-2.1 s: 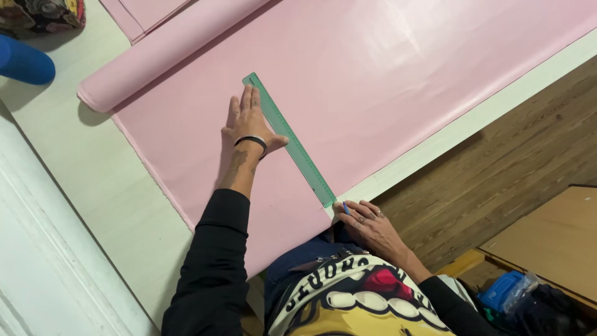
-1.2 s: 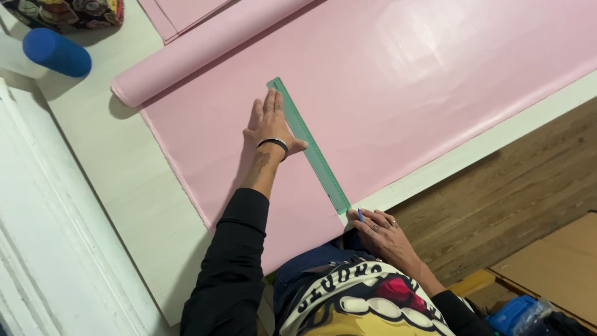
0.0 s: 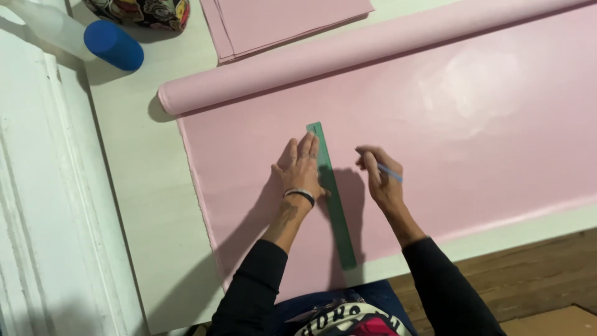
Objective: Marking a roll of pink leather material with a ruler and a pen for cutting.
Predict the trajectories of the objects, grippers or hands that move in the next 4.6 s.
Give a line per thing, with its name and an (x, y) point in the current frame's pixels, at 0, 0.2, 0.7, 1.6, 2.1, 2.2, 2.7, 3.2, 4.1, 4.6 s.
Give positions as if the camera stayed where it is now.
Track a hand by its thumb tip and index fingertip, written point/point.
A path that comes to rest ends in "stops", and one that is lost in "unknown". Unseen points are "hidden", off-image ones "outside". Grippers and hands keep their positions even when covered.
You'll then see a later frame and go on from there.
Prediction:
blue pen: (384, 169) (356, 141) (344, 140) (342, 139) (343, 139) stops
left hand: (328, 194)/(314, 137) (332, 201)/(316, 142) (331, 199)/(316, 150) (333, 198)/(316, 150) (332, 196)/(315, 140) (332, 196)/(315, 138) (332, 195)/(316, 135) (333, 194)/(315, 134) (334, 194)/(316, 135) (334, 194)/(316, 141)
right hand: (367, 155)/(360, 150) (342, 133)/(343, 131) (329, 131)/(334, 128) stops

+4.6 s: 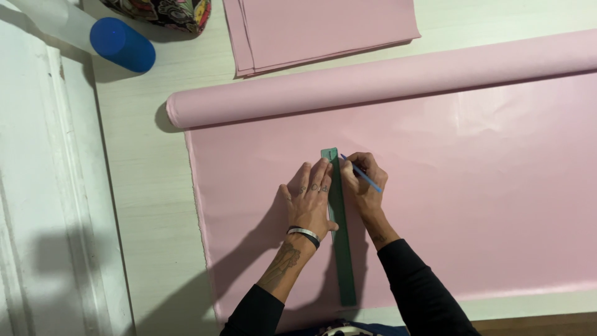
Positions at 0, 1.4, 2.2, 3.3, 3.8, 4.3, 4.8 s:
green plastic ruler: (339, 227) (337, 227) (313, 244) (308, 249) stops
blue pen: (362, 174) (354, 169) (429, 301) outside stops
left hand: (337, 231)/(329, 170) (336, 231)/(326, 175) (310, 251)/(303, 184) (304, 251)/(291, 191) (305, 255)/(294, 193) stops
right hand: (346, 160)/(351, 158) (342, 156)/(346, 154) (427, 284)/(420, 274) outside outside outside outside

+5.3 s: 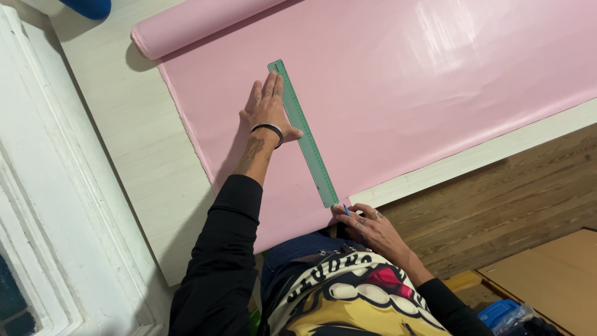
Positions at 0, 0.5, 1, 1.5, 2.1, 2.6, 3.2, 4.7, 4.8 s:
green plastic ruler: (303, 133) (299, 136) (279, 143) (283, 143) (270, 151) stops
blue pen: (347, 211) (343, 212) (347, 218) (324, 225) (314, 229) (317, 229) (316, 228) (315, 231) (312, 233)
left hand: (300, 138)/(279, 76) (295, 141)/(277, 76) (276, 147)/(253, 84) (276, 144)/(254, 81) (265, 154)/(241, 92) (269, 154)/(250, 92) stops
right hand: (352, 231)/(339, 215) (346, 241)/(335, 218) (349, 236)/(340, 221) (323, 237)/(312, 222) (316, 250)/(304, 236) (320, 250)/(308, 232) (319, 249)/(307, 232) (318, 252)/(305, 234) (315, 253)/(302, 238)

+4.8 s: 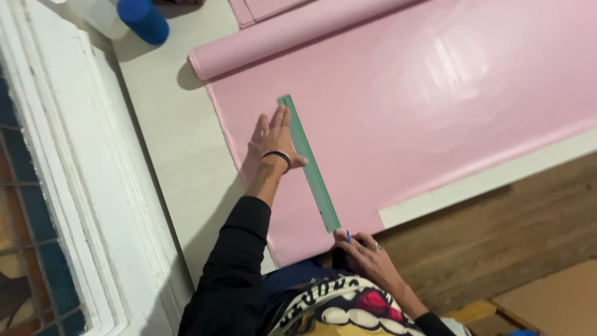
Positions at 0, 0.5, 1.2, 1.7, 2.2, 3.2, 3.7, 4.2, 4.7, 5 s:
green plastic ruler: (310, 163) (309, 152) (308, 147) (307, 146) stops
blue pen: (349, 237) (367, 137) (317, 93) (314, 93) (316, 95) stops
left hand: (306, 165)/(288, 108) (308, 155)/(289, 97) (306, 153)/(290, 103) (305, 150)/(291, 104) (304, 147)/(288, 92) stops
right hand: (352, 257)/(340, 242) (348, 123)/(341, 119) (301, 87)/(306, 85) (301, 87)/(304, 83) (302, 89)/(305, 85) stops

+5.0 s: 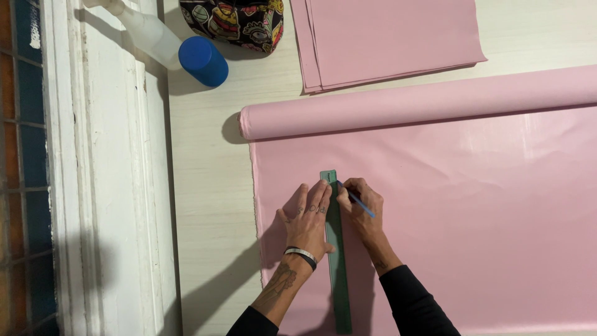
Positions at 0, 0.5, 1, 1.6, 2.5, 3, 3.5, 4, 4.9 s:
green plastic ruler: (336, 252) (336, 253) (338, 253) (336, 253) (329, 253) (275, 279) (275, 280) (275, 285) (272, 286)
blue pen: (357, 201) (356, 199) (356, 193) (351, 191) (420, 281) outside outside outside outside
left hand: (333, 254)/(330, 187) (333, 255)/(329, 187) (333, 252)/(326, 200) (333, 252)/(325, 197) (325, 255)/(318, 188) (268, 287)/(263, 217) (266, 290)/(261, 220) stops
right hand: (343, 189)/(349, 183) (343, 188)/(348, 184) (345, 179)/(349, 178) (341, 179)/(346, 178) (413, 267)/(410, 257) outside outside outside outside

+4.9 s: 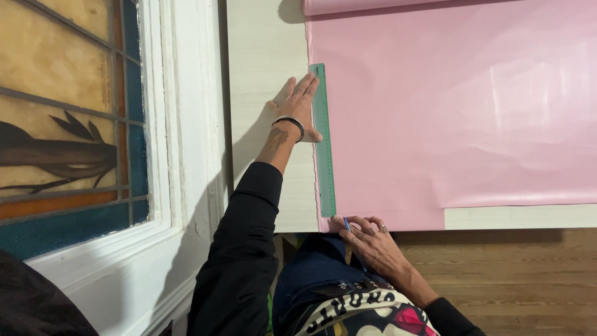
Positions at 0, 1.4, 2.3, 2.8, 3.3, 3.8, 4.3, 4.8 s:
green plastic ruler: (323, 141) (323, 139) (322, 133) (323, 134) (323, 132) stops
blue pen: (347, 224) (416, 128) (351, 72) stops
left hand: (317, 145)/(317, 79) (317, 140)/(317, 75) (318, 139)/(318, 76) (319, 139)/(318, 75) (320, 137)/(320, 70) stops
right hand: (351, 245)/(342, 231) (403, 112)/(391, 109) (339, 68)/(343, 65) stops

